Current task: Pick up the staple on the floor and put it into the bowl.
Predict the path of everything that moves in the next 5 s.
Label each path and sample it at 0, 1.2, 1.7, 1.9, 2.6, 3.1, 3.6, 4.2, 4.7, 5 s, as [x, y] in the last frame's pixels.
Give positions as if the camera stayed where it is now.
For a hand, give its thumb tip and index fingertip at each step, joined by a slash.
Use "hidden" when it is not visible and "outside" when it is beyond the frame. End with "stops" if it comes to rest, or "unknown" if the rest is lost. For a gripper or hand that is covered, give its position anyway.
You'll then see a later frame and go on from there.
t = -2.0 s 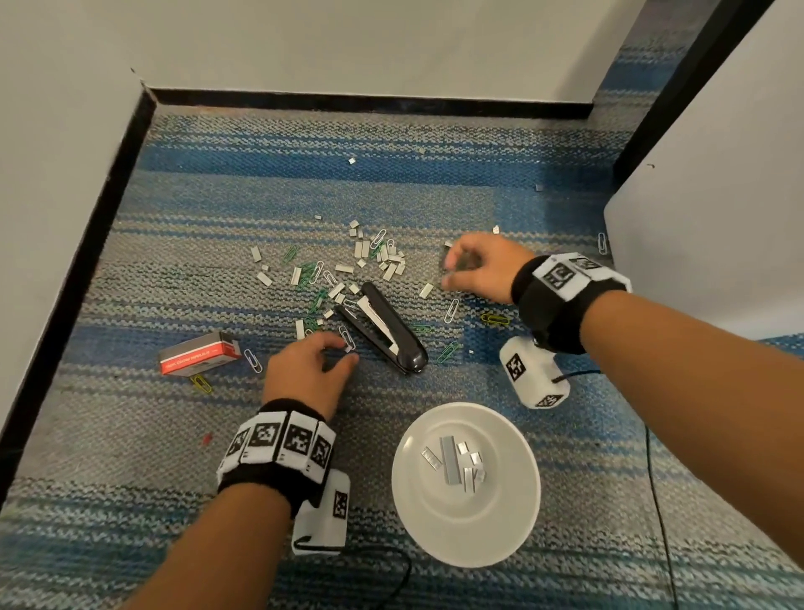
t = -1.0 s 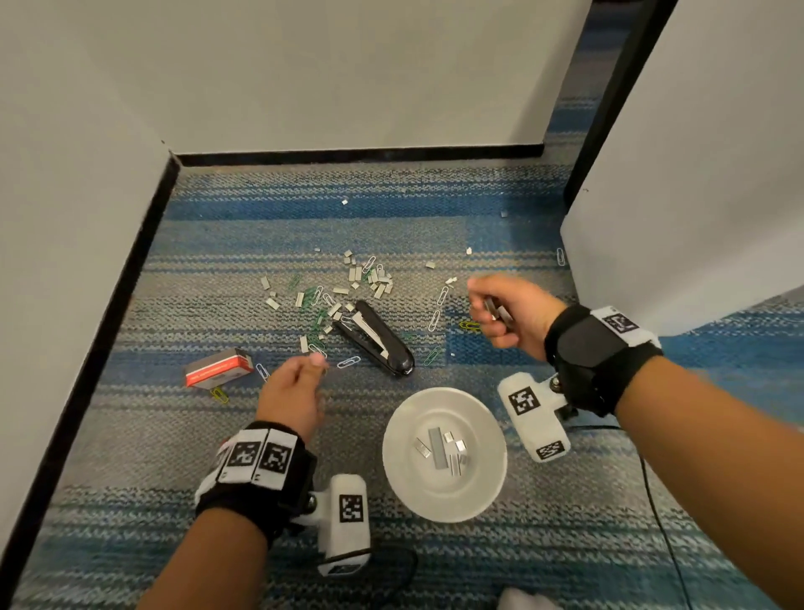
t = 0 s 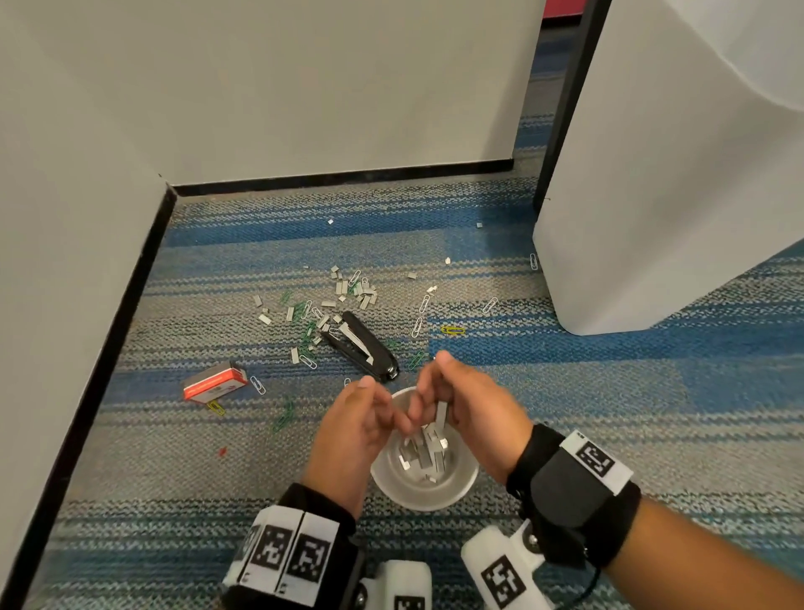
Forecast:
left hand: [368, 376]/[392, 401] [338, 362]/[339, 372] [309, 362]/[293, 340] [303, 356]/[299, 348] [284, 350]/[287, 366] [302, 335]/[289, 346] [305, 326]/[303, 332] [318, 321]/[311, 322] [322, 318]/[322, 308] [279, 324]/[282, 329]
right hand: [439, 350]/[419, 394] [413, 345]/[398, 340] [426, 294]/[429, 294] [429, 291]/[431, 294] [427, 259]/[428, 257] [432, 306]/[430, 304] [374, 284]/[369, 280] [373, 303]/[374, 293] [388, 269]/[388, 268] [400, 280]/[409, 293]

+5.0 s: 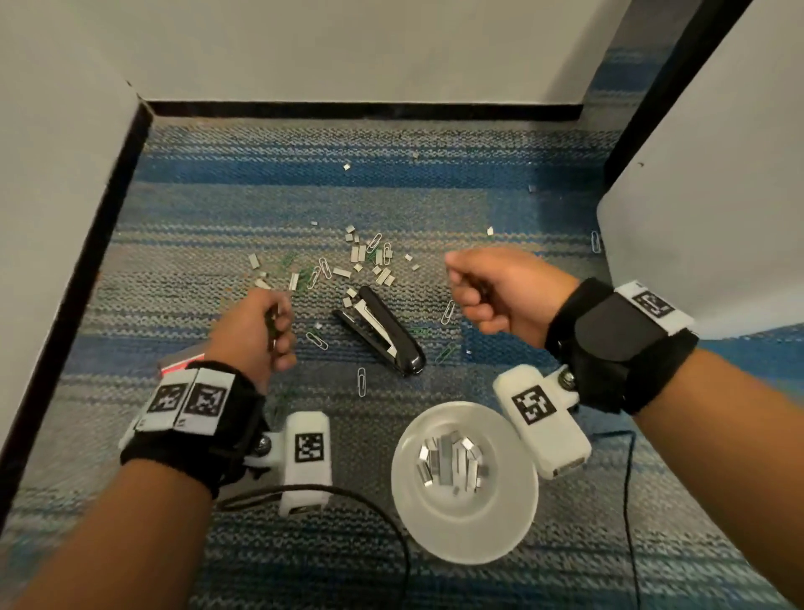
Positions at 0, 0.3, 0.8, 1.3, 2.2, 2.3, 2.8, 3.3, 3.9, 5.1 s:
left hand: [281, 299]/[286, 308] [349, 357]/[353, 388] [431, 444]/[446, 397] [373, 253]/[381, 250] [348, 177]/[356, 168] [346, 180]/[357, 170] [334, 182]/[346, 172] [325, 208]/[332, 204] [350, 239]/[351, 243] [367, 255]/[350, 251]
right hand: [444, 257]/[457, 277] [459, 298]/[460, 341] [493, 391]/[465, 420] [498, 205]/[501, 208] [409, 153]/[419, 142] [410, 151]/[420, 142] [472, 145]/[471, 137] [478, 250]/[484, 231] [463, 254]/[462, 242] [408, 259]/[406, 250]

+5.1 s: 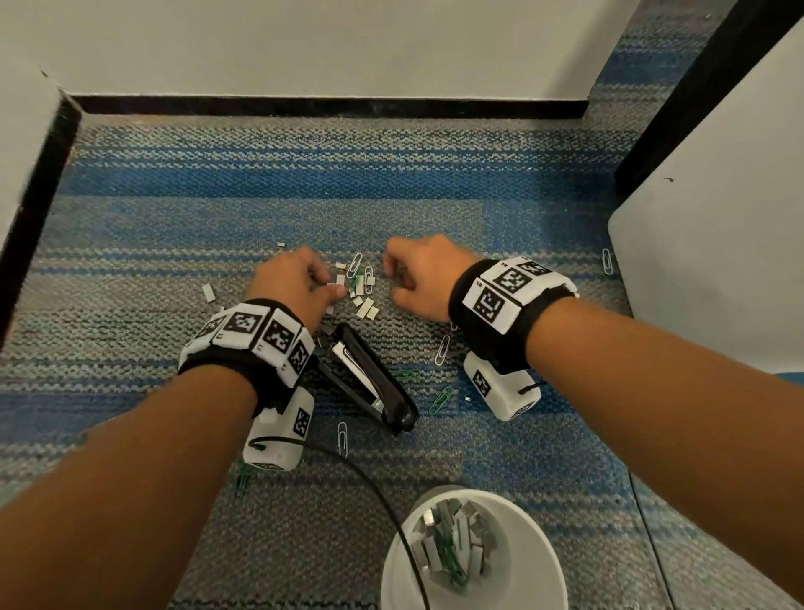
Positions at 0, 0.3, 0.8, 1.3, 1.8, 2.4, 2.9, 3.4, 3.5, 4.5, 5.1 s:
black stapler: [367, 379] [367, 379] [367, 379] [367, 379] [367, 379] [367, 379] [367, 379] [362, 354] [381, 347] [403, 357] [403, 357]
left hand: [344, 282]/[324, 278] [326, 281]/[325, 279] [339, 299]/[322, 290] [318, 271]/[313, 283] [442, 551]/[432, 495] outside/[438, 568] [351, 435]/[330, 431] [342, 419]/[342, 420] [348, 419]/[346, 413] [318, 414]/[336, 396] [308, 382]/[304, 382]
right hand: [393, 287]/[391, 276] [395, 279]/[396, 282] [362, 321]/[375, 295] [429, 237]/[451, 273] [542, 441]/[506, 519] [571, 484]/[549, 537] [381, 387]/[401, 354] [364, 382]/[347, 304] [390, 379]/[374, 317] [361, 314]/[368, 305] [366, 281]/[352, 268]

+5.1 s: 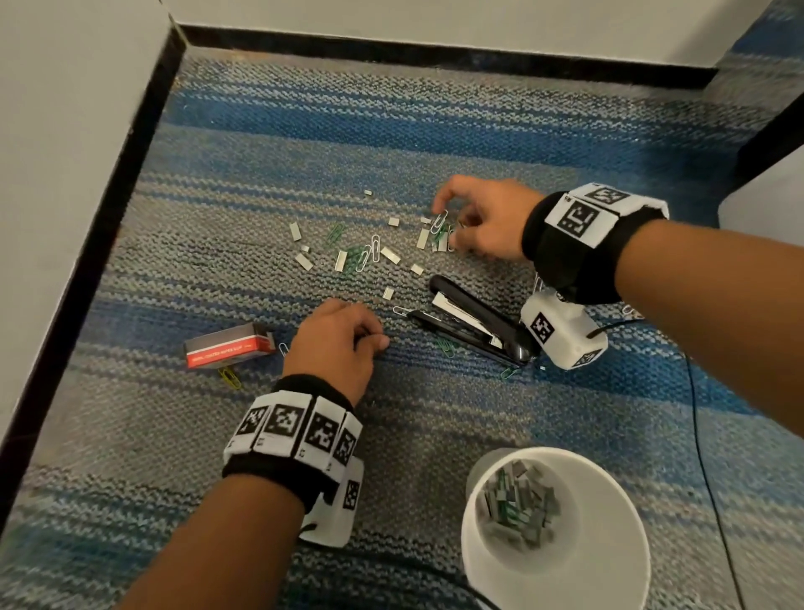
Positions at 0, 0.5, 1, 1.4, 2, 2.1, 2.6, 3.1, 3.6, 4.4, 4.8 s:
left hand: [383, 330]/[379, 329] [363, 323]/[367, 314] [391, 291]/[389, 293] [413, 289]/[415, 282] [427, 266]/[418, 254] [425, 265]/[418, 260] [402, 251]/[392, 244] [377, 228]/[375, 257] [504, 316]/[484, 362] [548, 528]/[549, 517] [369, 325]/[373, 316]
right hand: [452, 237]/[440, 222] [444, 242]/[453, 237] [459, 234]/[459, 225] [451, 256]/[457, 242] [464, 241]/[474, 235] [468, 232]/[469, 232] [452, 232]/[458, 234] [440, 230]/[448, 232] [528, 276]/[542, 298] [616, 464]/[616, 477] [544, 342]/[532, 338]

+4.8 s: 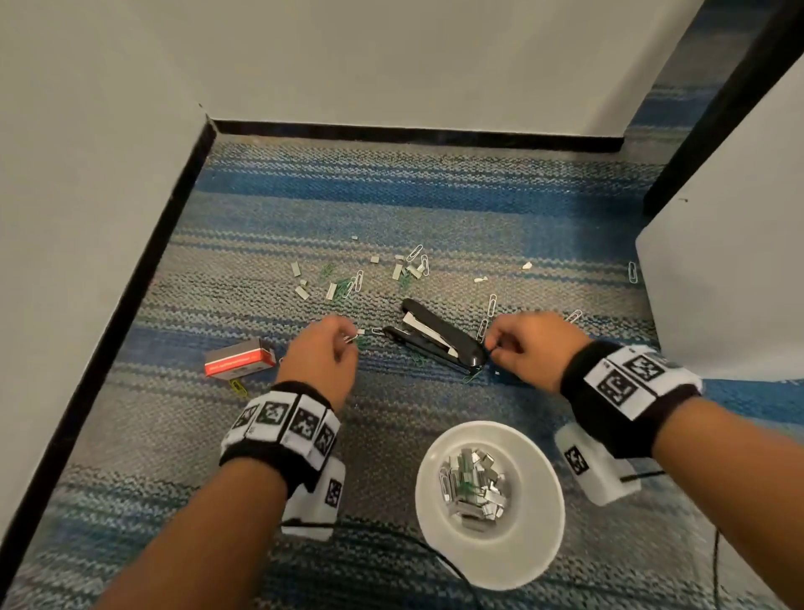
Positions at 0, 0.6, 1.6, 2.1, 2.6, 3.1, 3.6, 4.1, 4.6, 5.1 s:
left hand: [352, 339]/[355, 332] [354, 301]/[352, 313] [314, 280]/[317, 289] [315, 273]/[314, 296] [324, 275]/[321, 289] [275, 275]/[295, 274] [293, 279]/[279, 285] [302, 270]/[300, 279] [287, 259]/[283, 277] [303, 263]/[290, 274]
right hand: [495, 350]/[486, 347] [411, 277]/[414, 263] [402, 257]/[416, 253] [402, 219]/[413, 232] [391, 276]/[400, 265] [395, 249]/[412, 239] [376, 240]/[376, 247] [377, 222]/[379, 234] [353, 226]/[367, 233] [455, 216]/[453, 215]

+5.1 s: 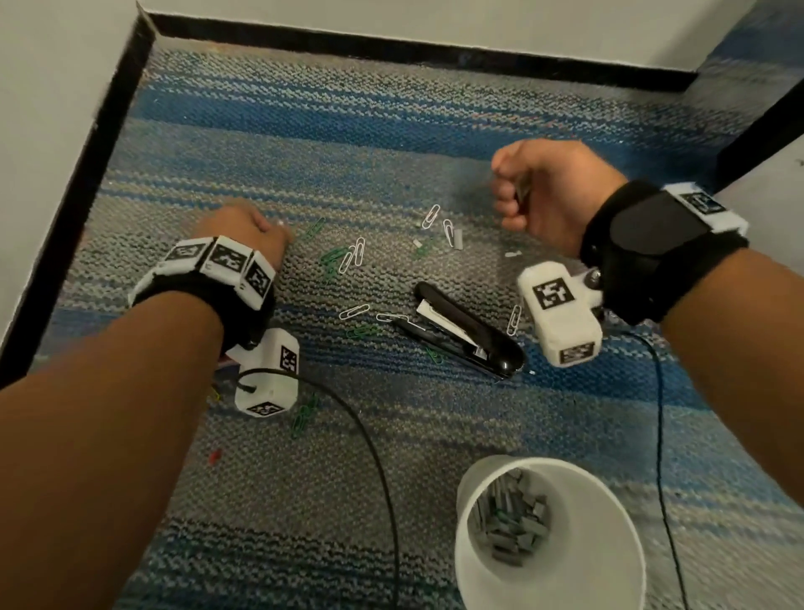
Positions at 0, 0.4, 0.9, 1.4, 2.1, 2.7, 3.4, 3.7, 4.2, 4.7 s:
left hand: [285, 224]/[269, 238] [392, 280]/[403, 301] outside/[577, 590] [598, 600]/[565, 568] [403, 240]/[411, 233] [402, 229]/[396, 233] [381, 237]/[404, 228] [376, 224]/[402, 213] [461, 237]/[456, 221] [464, 207]/[457, 213]
right hand: [501, 170]/[499, 168] [617, 323]/[584, 327] outside/[647, 574] [754, 602]/[642, 553] [474, 246]/[470, 235] [441, 186]/[436, 195] [450, 185]/[460, 201] [445, 226]/[444, 225] [466, 227]/[460, 224] [475, 228]/[475, 225]

